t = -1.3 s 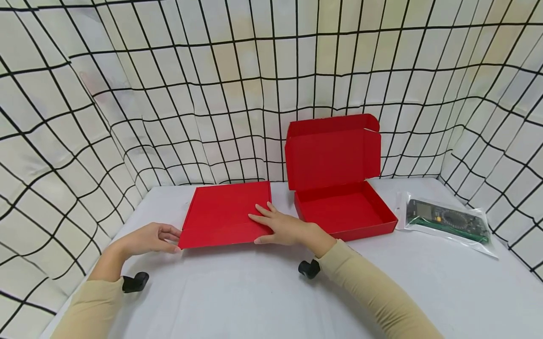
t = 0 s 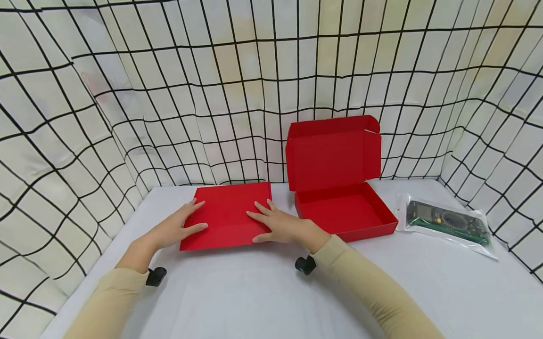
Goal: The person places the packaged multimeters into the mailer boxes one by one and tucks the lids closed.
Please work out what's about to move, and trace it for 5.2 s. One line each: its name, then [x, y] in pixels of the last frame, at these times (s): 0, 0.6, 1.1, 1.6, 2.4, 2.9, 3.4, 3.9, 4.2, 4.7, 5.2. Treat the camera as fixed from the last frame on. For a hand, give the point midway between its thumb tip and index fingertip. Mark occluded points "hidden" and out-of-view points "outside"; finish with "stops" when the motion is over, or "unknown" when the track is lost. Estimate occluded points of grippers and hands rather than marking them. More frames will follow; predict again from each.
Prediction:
left hand: [196, 214] [204, 219] [203, 224] [202, 224] [202, 224] [200, 223] [200, 223] [198, 223] [198, 223] [198, 220] [197, 217]

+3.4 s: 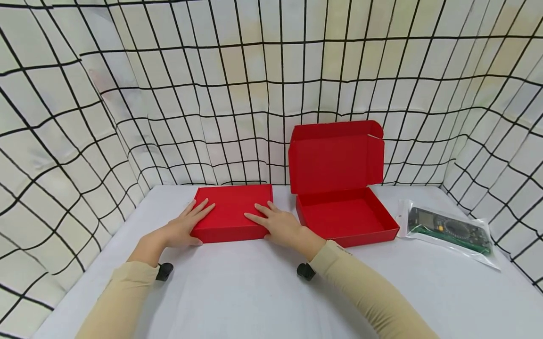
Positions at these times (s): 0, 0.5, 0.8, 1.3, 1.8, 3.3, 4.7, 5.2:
left hand: [201, 223] [198, 223] [199, 223] [198, 220] [198, 217] [224, 192] [285, 195] [292, 203]
right hand: [246, 227] [246, 224] [246, 224] [244, 221] [243, 219] [261, 204] [376, 185] [404, 204]

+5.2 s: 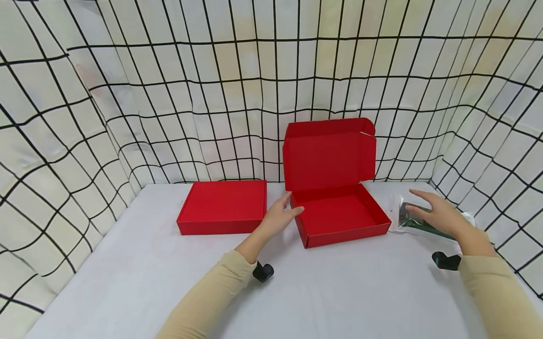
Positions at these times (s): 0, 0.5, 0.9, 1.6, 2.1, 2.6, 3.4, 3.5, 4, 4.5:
multimeter in clear plastic bag: [434, 224] [434, 224] [432, 219] [429, 219] [430, 218] [429, 218] [434, 206] [434, 204] [424, 196] [409, 190]
left hand: [287, 199] [295, 211] unknown
right hand: [395, 199] [403, 216] [402, 214] [397, 213] [395, 214] [395, 214] [403, 205] [403, 204] [393, 196] [378, 192]

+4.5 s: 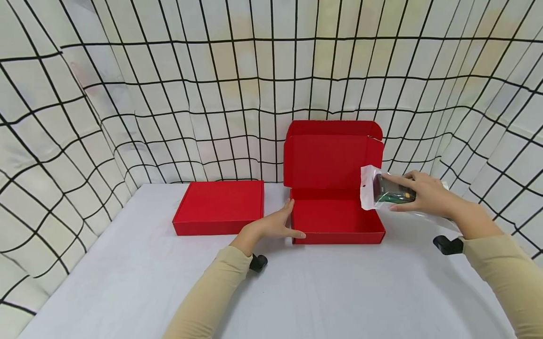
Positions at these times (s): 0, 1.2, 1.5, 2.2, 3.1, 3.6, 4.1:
multimeter in clear plastic bag: [406, 192] [348, 202] [341, 203] [334, 206] [332, 211] stops
right hand: [375, 193] [323, 203] [316, 204] [308, 208] [303, 215] stops

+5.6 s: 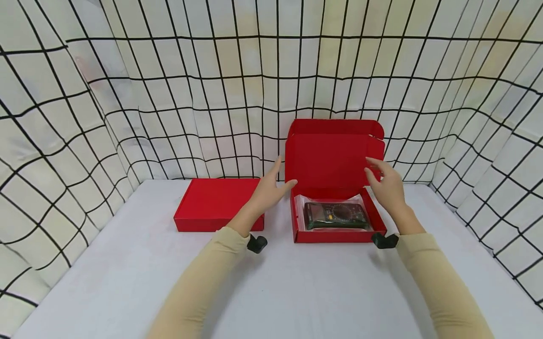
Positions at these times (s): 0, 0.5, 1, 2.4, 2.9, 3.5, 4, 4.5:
left hand: [278, 169] [274, 159] [281, 161] [282, 172] [284, 176] [283, 181] stops
right hand: [354, 165] [374, 154] [375, 156] [370, 164] [369, 168] [371, 173] [370, 176] [366, 178]

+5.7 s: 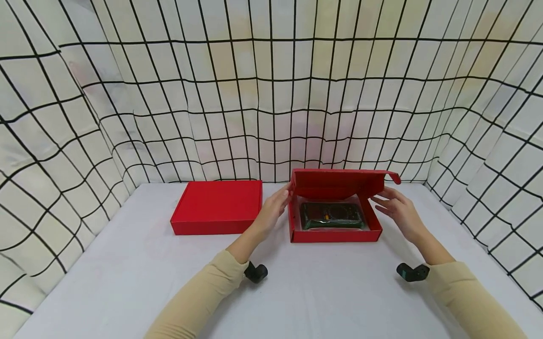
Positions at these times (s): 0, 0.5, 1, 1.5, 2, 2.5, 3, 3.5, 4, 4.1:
left hand: [279, 187] [282, 170] [288, 170] [286, 162] [289, 161] [287, 170] [287, 178] [286, 187] [287, 196] [287, 198]
right hand: [369, 190] [380, 174] [373, 167] [376, 164] [371, 167] [369, 173] [370, 182] [368, 191] [366, 200] [366, 202]

